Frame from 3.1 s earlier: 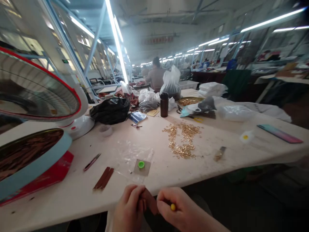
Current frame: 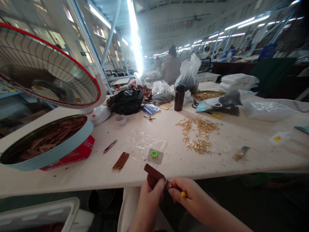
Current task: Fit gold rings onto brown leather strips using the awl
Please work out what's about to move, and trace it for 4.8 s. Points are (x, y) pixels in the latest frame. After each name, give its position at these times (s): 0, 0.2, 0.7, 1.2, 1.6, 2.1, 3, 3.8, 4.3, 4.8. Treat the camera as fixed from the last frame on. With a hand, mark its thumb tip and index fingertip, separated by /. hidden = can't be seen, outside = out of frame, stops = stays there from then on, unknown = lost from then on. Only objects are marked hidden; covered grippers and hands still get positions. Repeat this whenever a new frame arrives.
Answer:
yellow-handled awl: (183, 194) (188, 195) (188, 189) (186, 185) (183, 187) (180, 182) (173, 148) (168, 142) (185, 154) (213, 164)
brown leather strip: (154, 173) (159, 174) (172, 182) (177, 170) (176, 175) (171, 170) (150, 157) (147, 153) (160, 156) (163, 161)
bunch of brown leather strips: hidden (155, 184) (165, 191) (164, 191) (157, 186) (156, 187) (138, 168) (137, 164) (147, 169) (148, 176)
small gold ring: (167, 183) (172, 190) (170, 187) (168, 185) (167, 183) (165, 184) hidden (146, 162) (158, 167) (160, 175)
right hand: (169, 188)/(174, 197) (173, 190)/(173, 193) (175, 187)/(176, 187) (173, 178)/(171, 181) (168, 180)/(167, 185) (165, 179)/(165, 186) (173, 139)/(168, 146) (171, 133)/(165, 139) (189, 141)/(179, 151) (216, 150)/(202, 158)

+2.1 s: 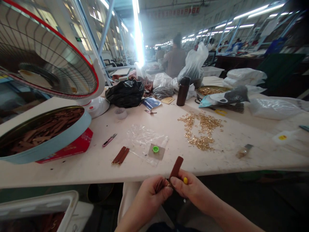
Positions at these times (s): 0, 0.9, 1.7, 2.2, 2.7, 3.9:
yellow-handled awl: (185, 181) (177, 144) (172, 137) (194, 153) (228, 165) (188, 192)
brown leather strip: (176, 168) (152, 155) (149, 151) (164, 154) (166, 159) (184, 182)
bunch of brown leather strips: (160, 185) (140, 164) (138, 160) (149, 166) (151, 173) (154, 182)
small gold ring: (169, 182) hidden (148, 161) (161, 166) (162, 173) (168, 181)
left hand: (174, 188)/(167, 194) (150, 161)/(150, 167) (148, 155)/(147, 161) (163, 163)/(161, 169) (167, 171)/(164, 176) (168, 178)/(162, 187)
right hand: (170, 178)/(169, 184) (178, 135)/(172, 142) (175, 129)/(169, 135) (198, 139)/(186, 149) (232, 150)/(214, 157) (169, 182)/(171, 188)

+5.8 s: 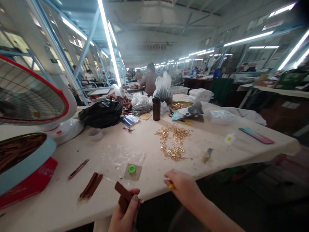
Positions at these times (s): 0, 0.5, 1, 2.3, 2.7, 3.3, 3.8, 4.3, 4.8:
yellow-handled awl: (171, 186) (177, 161) (176, 163) (157, 216) (155, 215) (151, 206) (159, 223) (162, 216) (153, 203)
brown leather strip: (125, 192) (129, 190) (133, 188) (135, 191) (129, 197) (125, 198) (134, 198) (148, 201) (145, 187)
bunch of brown leather strips: (124, 204) (127, 200) (130, 196) (129, 207) (128, 211) (124, 212) (131, 219) (142, 224) (133, 212)
small gold ring: hidden hidden (173, 159) (147, 210) (143, 207) (136, 201) (144, 216) hidden hidden
right hand: (168, 180)/(166, 181) (178, 161)/(177, 162) (175, 161)/(173, 163) (147, 212)/(153, 219) (144, 208)/(144, 217) (139, 201)/(144, 214) (143, 216)/(146, 220) (148, 211)/(151, 215) (141, 198)/(145, 204)

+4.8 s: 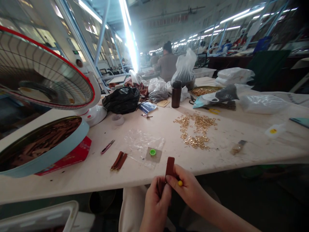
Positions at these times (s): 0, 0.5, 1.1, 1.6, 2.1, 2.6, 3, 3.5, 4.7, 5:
yellow-handled awl: (180, 183) (176, 152) (160, 142) (171, 140) (178, 151) (187, 168) (183, 175) (170, 173) (177, 198) (204, 179)
brown leather strip: (170, 168) (153, 160) (144, 157) (150, 155) (156, 157) (163, 165) (172, 167) (164, 166) (110, 160) (110, 160)
bunch of brown leather strips: (160, 187) (142, 169) (133, 163) (139, 165) (143, 172) (148, 177) (155, 182) (148, 180) hidden hidden
small gold ring: hidden hidden (142, 163) (148, 163) (154, 168) hidden hidden hidden (108, 168) (108, 168)
left hand: (170, 181)/(171, 186) (150, 167)/(150, 171) (140, 159)/(140, 165) (146, 160)/(147, 165) (154, 167)/(154, 173) (161, 176)/(160, 180) (168, 178)/(164, 184) (154, 176)/(153, 181) (160, 169)/(160, 171) (169, 176)/(163, 173)
right hand: (167, 176)/(171, 182) (173, 141)/(169, 149) (154, 137)/(154, 144) (171, 128)/(167, 138) (181, 136)/(173, 149) (171, 164)/(170, 172) (166, 177)/(167, 180) (156, 172)/(157, 178) (170, 185)/(169, 192) (194, 169)/(195, 175)

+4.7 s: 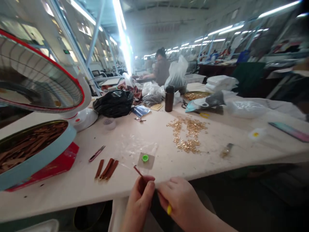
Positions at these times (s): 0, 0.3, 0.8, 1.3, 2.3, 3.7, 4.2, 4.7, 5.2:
yellow-handled awl: (169, 209) (197, 186) (201, 150) (202, 154) (180, 184) (177, 195) (179, 202) (179, 197) (174, 199)
brown leather strip: (142, 176) (145, 181) (145, 180) (145, 178) (147, 199) (146, 184) (146, 181) (159, 179) (163, 200)
small gold ring: hidden hidden hidden (197, 151) (165, 186) (163, 184) (161, 192) hidden hidden
left hand: (152, 179)/(152, 180) (161, 185)/(155, 182) unknown
right hand: (162, 195)/(161, 203) (186, 176)/(187, 182) (197, 150)/(198, 150) (199, 153)/(199, 155) (166, 179)/(167, 185) (165, 187)/(165, 198) (164, 196)/(166, 203) (165, 193)/(169, 201) (161, 187)/(162, 190)

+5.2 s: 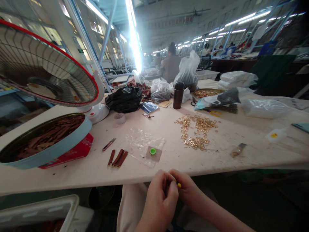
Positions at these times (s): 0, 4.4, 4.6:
yellow-handled awl: (179, 186) hidden (187, 198)
brown leather strip: (168, 185) hidden (179, 180)

